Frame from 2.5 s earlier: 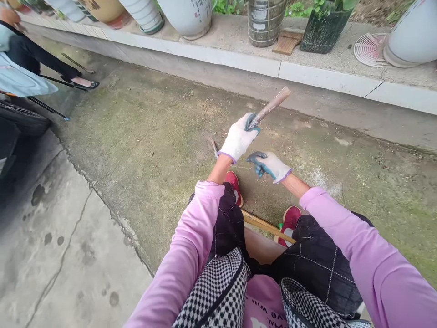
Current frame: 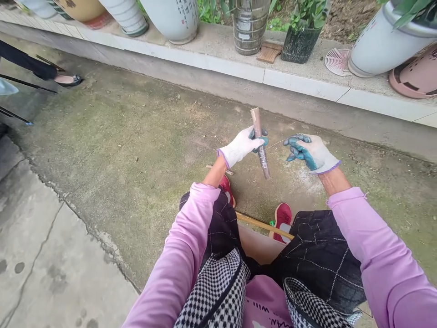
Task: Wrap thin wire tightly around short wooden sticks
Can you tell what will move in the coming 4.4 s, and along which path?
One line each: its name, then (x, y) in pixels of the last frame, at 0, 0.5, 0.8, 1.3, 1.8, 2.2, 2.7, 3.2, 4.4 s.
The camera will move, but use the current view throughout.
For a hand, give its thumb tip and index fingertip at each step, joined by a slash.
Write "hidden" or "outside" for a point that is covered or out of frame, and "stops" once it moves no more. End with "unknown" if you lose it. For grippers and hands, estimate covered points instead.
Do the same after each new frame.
wire-wrapped wooden stick: (260, 144) (256, 150) (256, 149) (256, 147) (236, 135) (248, 136) (262, 151) (255, 151) (248, 128)
left hand: (264, 140)/(265, 135) (275, 135)/(274, 138) unknown
right hand: (284, 142)/(286, 144) (282, 144)/(282, 147) (283, 144)/(291, 147) (273, 148)/(269, 151) (246, 170)/(245, 173) (267, 154)/(265, 159) (282, 149)/(283, 153) (276, 147)/(275, 151) (263, 145)/(263, 149)

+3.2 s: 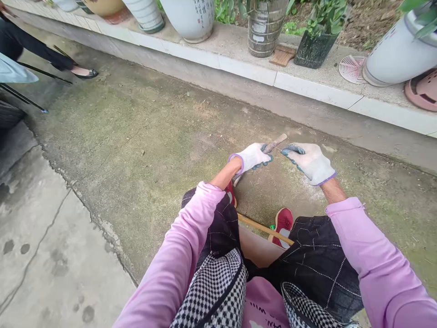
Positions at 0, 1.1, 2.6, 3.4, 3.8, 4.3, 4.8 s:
wire-wrapped wooden stick: (261, 154) (255, 131) (272, 165) (279, 130) (281, 130) (284, 128) (287, 122)
left hand: (278, 151)/(272, 153) (267, 125)/(265, 123) (265, 170)/(266, 168) (264, 132)/(258, 117) (271, 132)/(271, 133) (270, 133)/(271, 135) (277, 146)/(282, 145)
right hand: (282, 152)/(282, 156) (270, 149)/(270, 153) (272, 171)/(269, 159) (278, 147)/(279, 142) (277, 146)/(284, 141) (285, 136)/(284, 143) (291, 134)/(285, 146)

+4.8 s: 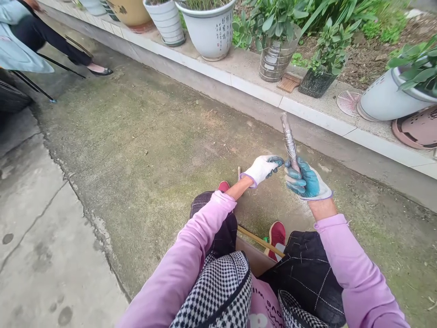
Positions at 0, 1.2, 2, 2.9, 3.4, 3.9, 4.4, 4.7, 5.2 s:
wire-wrapped wooden stick: (291, 148) (276, 152) (292, 140) (293, 156) (276, 176) (289, 169) (280, 165) (275, 179) (276, 178)
left hand: (279, 165)/(283, 164) (279, 145)/(280, 148) (284, 156)/(283, 157) (279, 176)/(281, 177) (272, 174)/(273, 173) (277, 179)/(275, 182) (273, 172)/(274, 174) (270, 174)/(275, 175) unknown
right hand: (293, 159)/(287, 167) (281, 165)/(276, 173) (296, 157)/(290, 165) (295, 166)/(299, 173) (291, 187)/(290, 190) (291, 177)/(299, 181) (289, 178)/(289, 179) (284, 194)/(288, 194) (284, 191)/(283, 193)

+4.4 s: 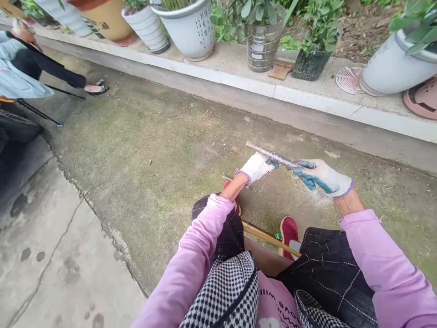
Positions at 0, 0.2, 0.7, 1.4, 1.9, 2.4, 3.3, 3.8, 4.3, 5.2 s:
wire-wrapped wooden stick: (279, 159) (275, 174) (276, 173) (285, 149) (288, 173) (279, 155) (278, 188) (281, 160) (286, 172) (292, 146)
right hand: (289, 172)/(291, 172) (286, 190)/(290, 188) (285, 187)/(285, 188) (291, 167)/(295, 168) (297, 181)/(302, 183) (285, 163)/(289, 173) (291, 192)/(298, 193) (292, 171)/(295, 175) (290, 178)/(295, 182) (298, 158)/(303, 162)

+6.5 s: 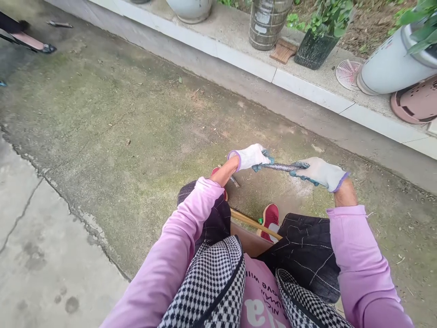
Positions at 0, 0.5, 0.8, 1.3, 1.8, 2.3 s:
wire-wrapped wooden stick: (280, 167) (286, 155) (287, 152) (284, 155) (281, 147) (282, 140)
left hand: (270, 163)/(266, 165) (274, 156)/(274, 157) (272, 152)/(271, 155) (271, 155)/(269, 157) (277, 154)/(275, 156) (286, 154)/(277, 154)
right hand: (290, 174)/(290, 175) (294, 164)/(297, 168) (294, 162)/(296, 165) (288, 161)/(289, 162) (286, 157)/(289, 159) (287, 153)/(289, 154)

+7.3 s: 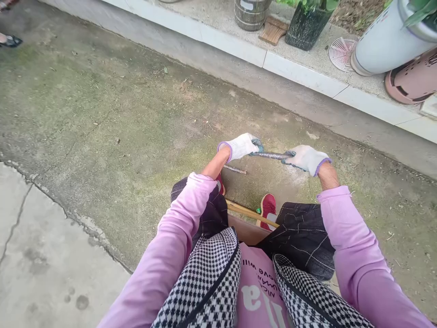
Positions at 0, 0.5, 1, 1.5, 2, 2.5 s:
wire-wrapped wooden stick: (273, 156) (273, 151) (276, 137) (275, 136) (267, 134) (265, 126)
right hand: (283, 162)/(286, 164) (284, 163)/(285, 161) (280, 149)/(286, 150) (283, 145)/(280, 151) (274, 147)/(275, 151) (270, 145)/(275, 147)

